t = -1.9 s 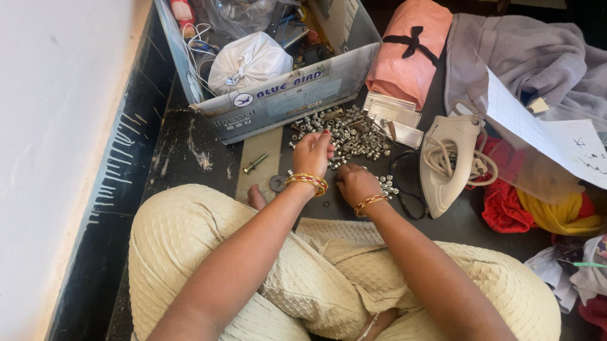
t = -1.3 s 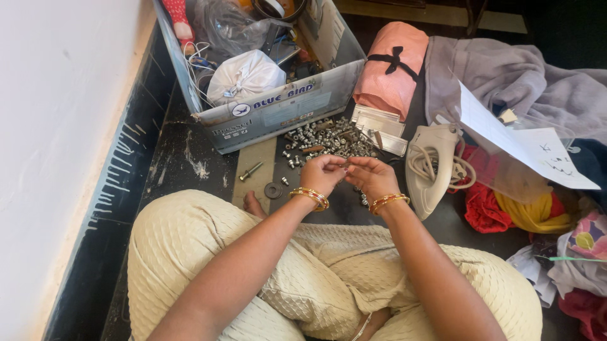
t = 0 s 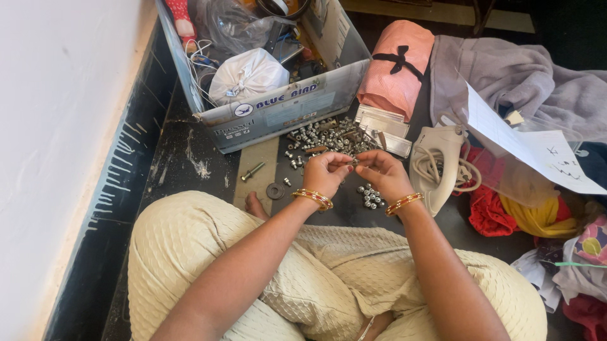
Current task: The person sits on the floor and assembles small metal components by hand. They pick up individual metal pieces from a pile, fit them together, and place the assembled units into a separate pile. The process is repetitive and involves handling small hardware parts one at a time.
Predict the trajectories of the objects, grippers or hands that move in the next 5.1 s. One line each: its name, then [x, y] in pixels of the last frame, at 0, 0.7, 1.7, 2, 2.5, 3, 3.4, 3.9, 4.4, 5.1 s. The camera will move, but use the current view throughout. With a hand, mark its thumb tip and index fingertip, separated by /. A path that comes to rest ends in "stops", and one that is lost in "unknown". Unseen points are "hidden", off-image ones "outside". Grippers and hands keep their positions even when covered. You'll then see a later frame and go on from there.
left hand: [350, 168]/[350, 161] [352, 169]/[353, 161] [352, 166]/[352, 159] [349, 165]/[348, 159] [349, 163]/[351, 157] [350, 162]/[349, 157] [349, 164]/[351, 157] [347, 162]/[348, 156] [347, 160]/[347, 157] [344, 157]/[344, 163]
right hand: [361, 169]/[360, 161] [357, 158]/[354, 169] [361, 158]/[356, 168] [356, 166]/[355, 162] [359, 165]/[359, 162] [356, 169]/[356, 158] [362, 158]/[355, 162] [355, 157]/[352, 167] [358, 156]/[353, 167] [350, 165]/[352, 160]

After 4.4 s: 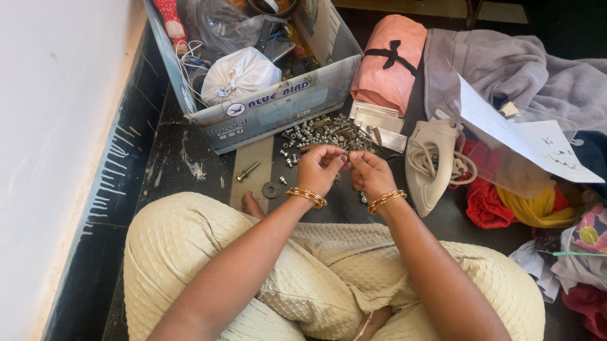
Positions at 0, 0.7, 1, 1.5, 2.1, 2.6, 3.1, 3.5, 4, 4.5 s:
left hand: [344, 158]/[344, 155] [340, 154]/[341, 160] [339, 156]/[344, 156] [341, 158]/[345, 155] [337, 154]/[340, 153] [323, 143]/[326, 149] [303, 130]/[311, 137] [323, 157]/[325, 155] [332, 159]/[330, 160] [293, 184]/[291, 179]
right hand: [354, 153]/[350, 164] [347, 162]/[348, 157] [351, 163]/[353, 155] [351, 167]/[352, 149] [358, 157]/[360, 150] [370, 177]/[369, 173] [336, 179]/[336, 175] [331, 171]/[332, 165] [356, 174]/[351, 162] [324, 195]/[324, 187]

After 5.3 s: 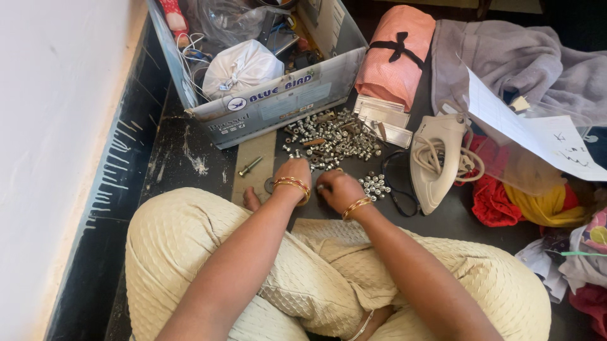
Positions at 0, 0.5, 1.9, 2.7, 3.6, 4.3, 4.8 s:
small silver bolt: hidden [342, 152] [343, 153] [346, 155] [364, 171] hidden hidden
small silver nut: hidden [344, 149] [346, 152] [349, 155] [364, 172] hidden hidden
left hand: [301, 175]/[301, 173] [341, 153]/[343, 151] [341, 153]/[343, 151] [343, 156]/[346, 154] [325, 134]/[324, 135] [310, 125]/[312, 133] [299, 122]/[306, 129]
right hand: [323, 191]/[319, 184] [346, 154]/[346, 149] [352, 154]/[352, 154] [354, 149]/[351, 158] [366, 172]/[367, 168] [334, 175]/[330, 168] [327, 178]/[314, 163]

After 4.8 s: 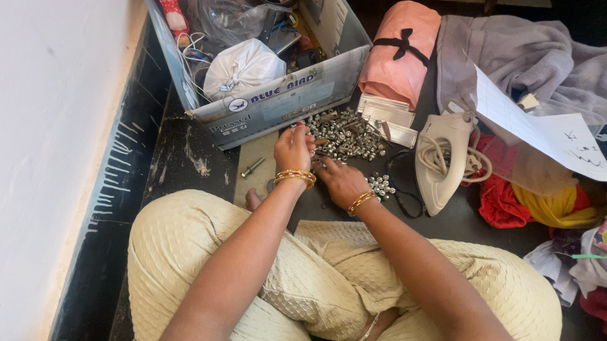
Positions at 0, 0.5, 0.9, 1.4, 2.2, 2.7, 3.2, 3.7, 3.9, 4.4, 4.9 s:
small silver bolt: hidden hidden hidden [345, 160] [347, 156] [348, 155] [347, 156] [347, 157] [347, 154] [366, 151] hidden
small silver nut: hidden hidden hidden [348, 160] [350, 157] [350, 155] [350, 156] [350, 157] [349, 153] [367, 149] hidden
left hand: [301, 125]/[309, 132] [300, 125]/[308, 132] [309, 124]/[315, 132] [343, 160]/[342, 161] [344, 154]/[347, 155] [344, 153]/[347, 154] [344, 153]/[346, 155] [344, 153]/[346, 154] [345, 152]/[348, 154] [344, 145]/[345, 151] [336, 141]/[337, 147]
right hand: [331, 180]/[317, 166] [346, 171]/[341, 161] [338, 180]/[338, 167] [349, 165]/[357, 154] [353, 153]/[355, 154] [352, 157]/[357, 154] [351, 166]/[358, 154] [351, 166]/[353, 153] [349, 160]/[351, 154] [368, 153]/[370, 146] [371, 176]/[371, 175]

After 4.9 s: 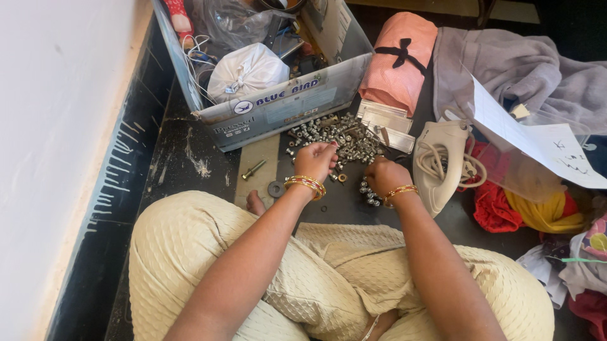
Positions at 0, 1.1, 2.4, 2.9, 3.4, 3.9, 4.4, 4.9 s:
small silver bolt: hidden hidden [332, 164] [343, 163] stops
left hand: [335, 144]/[336, 150] [323, 137]/[325, 147] [331, 159]/[333, 159] [342, 160]/[342, 159] [340, 157]/[340, 157] stops
right hand: [368, 179]/[368, 178] [342, 174]/[345, 168] [358, 166]/[349, 157] [355, 160]/[353, 158] [353, 160]/[350, 156] [350, 153]/[349, 166] stops

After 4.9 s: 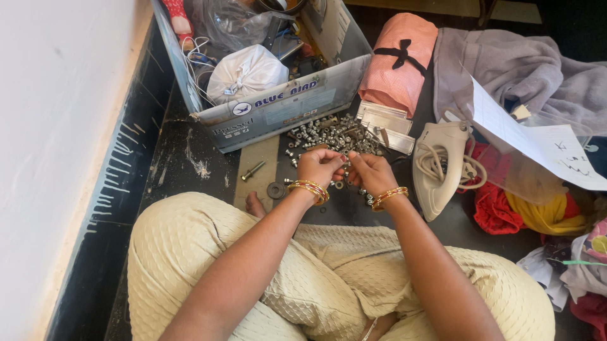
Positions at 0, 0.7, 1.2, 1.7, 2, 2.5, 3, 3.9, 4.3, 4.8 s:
right hand: [350, 156]/[348, 169] [349, 166]/[348, 162] stops

